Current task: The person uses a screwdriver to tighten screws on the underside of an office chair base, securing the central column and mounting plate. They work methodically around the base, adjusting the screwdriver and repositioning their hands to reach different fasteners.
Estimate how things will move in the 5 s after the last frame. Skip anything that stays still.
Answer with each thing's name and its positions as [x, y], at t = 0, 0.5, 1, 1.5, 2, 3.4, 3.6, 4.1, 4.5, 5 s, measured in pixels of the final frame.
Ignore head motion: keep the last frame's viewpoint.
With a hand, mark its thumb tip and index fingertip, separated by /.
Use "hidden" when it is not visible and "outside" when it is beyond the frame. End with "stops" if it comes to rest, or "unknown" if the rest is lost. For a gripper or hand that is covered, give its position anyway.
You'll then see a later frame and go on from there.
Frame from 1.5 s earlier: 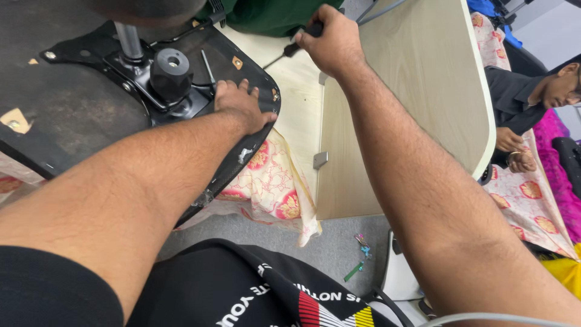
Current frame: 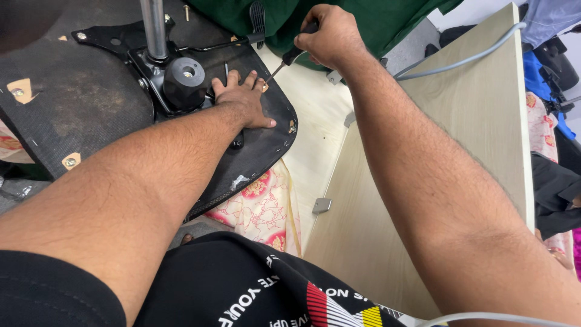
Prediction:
black-handled screwdriver: [291, 55] [290, 56] [296, 19] [271, 6] [266, 7] [259, 24] [271, 36] [258, 114] [225, 120] [220, 117]
left hand: [273, 127]/[260, 83] [269, 125]/[257, 80] [271, 124]/[258, 82] [273, 124]/[255, 74] [274, 123]/[257, 73] [236, 139]/[237, 125] [200, 146]/[199, 130] [196, 160]/[186, 130] [197, 158]/[182, 128] [198, 158]/[181, 128]
right hand: [297, 40]/[305, 29] [292, 29]/[304, 30] outside outside outside [265, 18]/[274, 20] [278, 40]/[288, 32] [262, 121]/[272, 108] [227, 130]/[225, 111] [212, 122]/[218, 104]

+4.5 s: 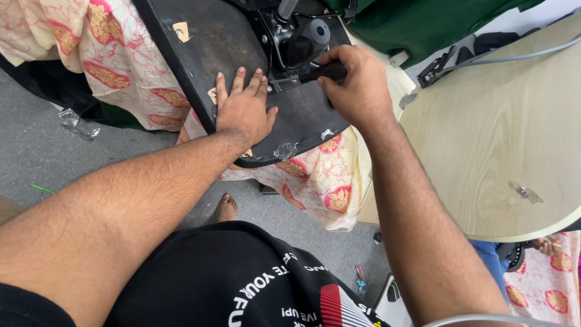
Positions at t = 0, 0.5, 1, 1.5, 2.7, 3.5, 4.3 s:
black-handled screwdriver: [309, 76] [306, 72] [300, 69] [293, 64] [252, 74] [232, 49] [232, 49]
left hand: [273, 109]/[263, 78] [273, 109]/[262, 78] [270, 108]/[262, 81] [269, 108]/[262, 82] [250, 56]/[222, 27] [239, 37]/[233, 4] [235, 40]/[231, 4]
right hand: [323, 83]/[328, 62] [315, 71]/[325, 54] [306, 56]/[320, 53] [302, 36]/[312, 36] [265, 96]/[275, 73] outside outside

